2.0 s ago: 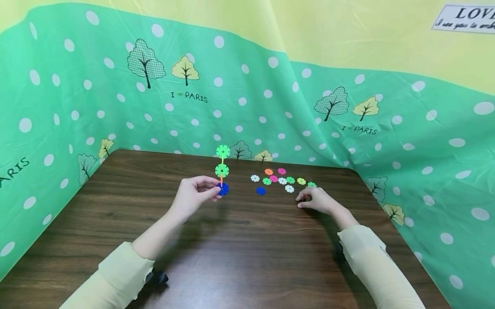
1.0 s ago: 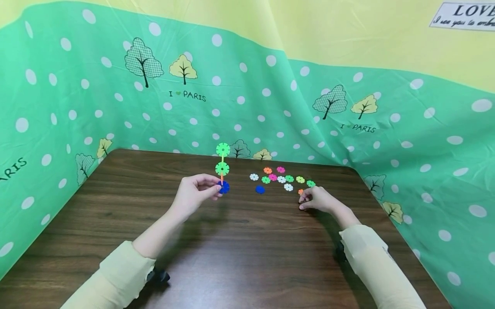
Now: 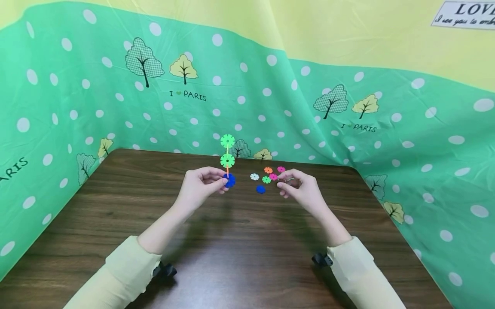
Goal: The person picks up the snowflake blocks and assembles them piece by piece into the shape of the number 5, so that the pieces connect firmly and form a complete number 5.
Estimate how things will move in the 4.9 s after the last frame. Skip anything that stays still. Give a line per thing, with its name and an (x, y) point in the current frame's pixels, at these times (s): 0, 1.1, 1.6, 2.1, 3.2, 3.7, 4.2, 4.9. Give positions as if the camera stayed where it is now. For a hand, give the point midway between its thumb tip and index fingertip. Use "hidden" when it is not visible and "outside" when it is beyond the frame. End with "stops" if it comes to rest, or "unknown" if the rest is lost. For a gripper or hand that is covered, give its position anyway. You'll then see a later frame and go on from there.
green, yellow, orange and blue snowflake block chain: (227, 160) (236, 163) (237, 164) (237, 167) (240, 165) (234, 164) (224, 167) (217, 168)
brown snowflake block: (278, 185) (248, 183) (246, 185) (246, 188) (246, 187) (243, 186) (232, 186) (224, 188)
left hand: (234, 179) (242, 181) (242, 183) (244, 185) (246, 185) (241, 185) (230, 187) (222, 187)
right hand: (286, 183) (258, 187) (256, 187) (258, 189) (256, 189) (268, 186) (291, 187) (307, 190)

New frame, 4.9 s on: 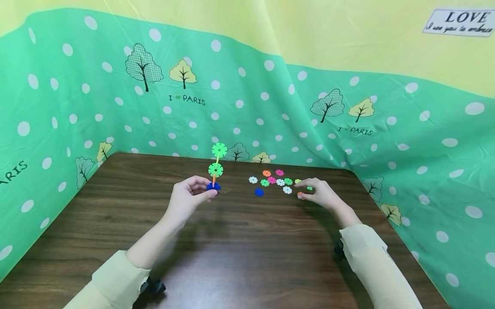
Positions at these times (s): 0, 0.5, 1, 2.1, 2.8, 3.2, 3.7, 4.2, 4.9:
green, yellow, orange and blue snowflake block chain: (216, 170) (216, 170) (217, 168) (217, 160) (219, 156) (223, 157) (228, 159) (230, 161) (231, 162)
brown snowflake block: (223, 190) (223, 189) (224, 188) (227, 181) (230, 176) (233, 177) (237, 181) stops
orange snowflake block: (300, 195) (301, 195) (302, 193) (300, 184) (288, 174) (273, 175) (256, 180) (252, 181) (249, 181)
left hand: (221, 189) (221, 188) (223, 187) (224, 180) (226, 176) (230, 176) (234, 179) stops
right hand: (305, 192) (309, 195) (310, 195) (309, 184) (296, 174) (282, 177) (263, 182) (259, 182) (255, 183)

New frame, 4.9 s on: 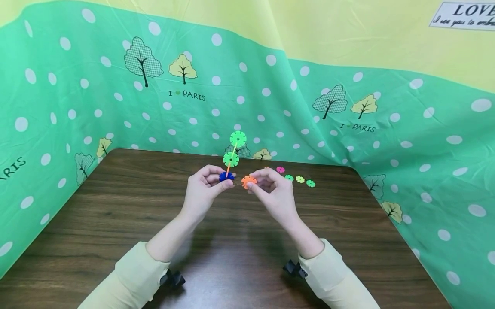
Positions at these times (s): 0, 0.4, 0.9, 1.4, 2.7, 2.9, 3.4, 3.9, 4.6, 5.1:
green, yellow, orange and blue snowflake block chain: (231, 160) (230, 161) (233, 153) (232, 152) (230, 156) (227, 157) (222, 157) (220, 155) (219, 152) (216, 150)
brown snowflake block: (237, 181) (237, 181) (240, 176) (235, 175) (227, 178) (225, 178) (222, 179) (220, 177) (219, 175) (218, 172)
orange snowflake block: (249, 182) (248, 182) (250, 176) (246, 176) (235, 182) (233, 183) (230, 183) (228, 180) (228, 178) (227, 176)
blue snowflake block: (259, 190) (259, 190) (259, 190) (259, 190) (259, 190) (259, 190) (259, 190) (259, 189) (262, 188) (266, 181)
right hand: (256, 181) (254, 181) (258, 175) (257, 175) (287, 177) (288, 181) (276, 186) (268, 189) (272, 189) (276, 182)

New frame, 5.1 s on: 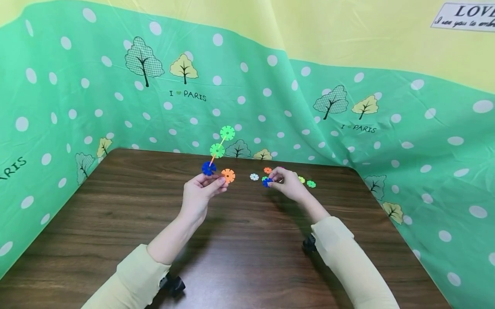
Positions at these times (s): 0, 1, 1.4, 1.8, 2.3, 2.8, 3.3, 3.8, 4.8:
green, yellow, orange and blue snowflake block chain: (217, 150) (219, 147) (223, 147) (225, 148) (227, 149) (226, 149) (224, 150) (218, 149) (202, 152)
brown snowflake block: (219, 173) (222, 170) (225, 171) (227, 172) (227, 172) (227, 172) (226, 172) (221, 172) (205, 175)
orange snowflake block: (227, 176) (232, 172) (235, 173) (237, 175) (236, 175) (235, 175) (235, 175) (231, 174) (215, 177)
blue snowflake block: (267, 182) (263, 175) (256, 177) (251, 179) (247, 179) (245, 178) (245, 178) (242, 179) (226, 182)
left hand: (230, 178) (234, 174) (237, 175) (239, 176) (239, 176) (239, 175) (242, 177) (238, 177) (223, 180)
right hand: (277, 182) (272, 176) (263, 179) (258, 180) (257, 181) (254, 180) (255, 180) (262, 178) (295, 178)

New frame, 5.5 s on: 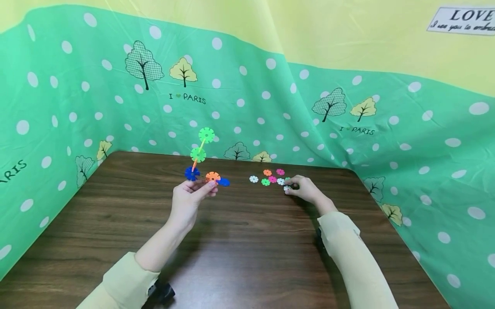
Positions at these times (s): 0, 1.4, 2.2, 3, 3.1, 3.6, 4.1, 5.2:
green, yellow, orange and blue snowflake block chain: (198, 154) (200, 153) (202, 151) (209, 148) (209, 148) (212, 149) (214, 150) (218, 147)
brown snowflake block: (203, 177) (205, 175) (207, 174) (213, 171) (214, 171) stops
orange snowflake block: (213, 178) (215, 176) (218, 175) (224, 172) (225, 172) (228, 173) stops
blue snowflake block: (224, 182) (226, 180) (228, 179) (236, 176) (237, 176) (240, 177) stops
white snowflake block: (287, 188) (288, 185) (285, 178) (267, 176) (264, 176) (254, 179) (252, 181) (248, 182)
left hand: (220, 181) (222, 180) (224, 179) (232, 176) (232, 176) (236, 177) (237, 178) (243, 176)
right hand: (293, 189) (295, 185) (292, 177) (275, 174) (273, 174) (263, 178) (260, 180) (258, 181)

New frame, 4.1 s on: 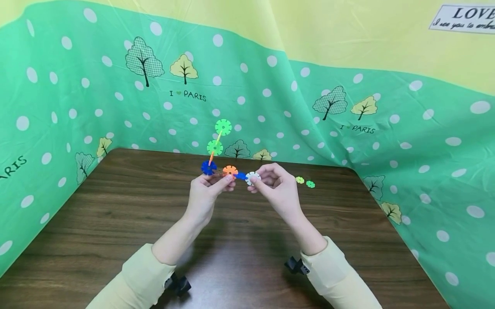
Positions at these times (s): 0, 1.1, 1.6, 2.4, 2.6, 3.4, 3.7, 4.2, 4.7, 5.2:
green, yellow, orange and blue snowflake block chain: (215, 148) (219, 145) (223, 144) (242, 133) (244, 134) (238, 137) (235, 142) (226, 148) (227, 148) (228, 144)
brown snowflake block: (220, 170) (219, 168) (220, 167) (229, 153) (229, 153) (220, 152) (217, 158) (208, 162) (209, 163) (211, 159)
orange snowflake block: (230, 172) (229, 172) (230, 172) (235, 162) (235, 161) (224, 162) (221, 167) (211, 172) (212, 172) (214, 168)
blue snowflake block: (241, 176) (240, 176) (241, 179) (240, 171) (240, 172) (228, 173) (224, 178) (215, 182) (215, 182) (217, 178)
white snowflake block: (252, 179) (249, 180) (248, 182) (245, 180) (244, 180) (232, 182) (227, 186) (218, 191) (219, 191) (221, 187)
left hand: (238, 176) (243, 174) (243, 175) (246, 179) (248, 181) (236, 181) (230, 187) (221, 191) (222, 191) (224, 187)
right hand: (260, 178) (259, 179) (257, 181) (256, 179) (255, 180) (271, 180) (286, 176) (308, 180) (317, 183) (317, 187)

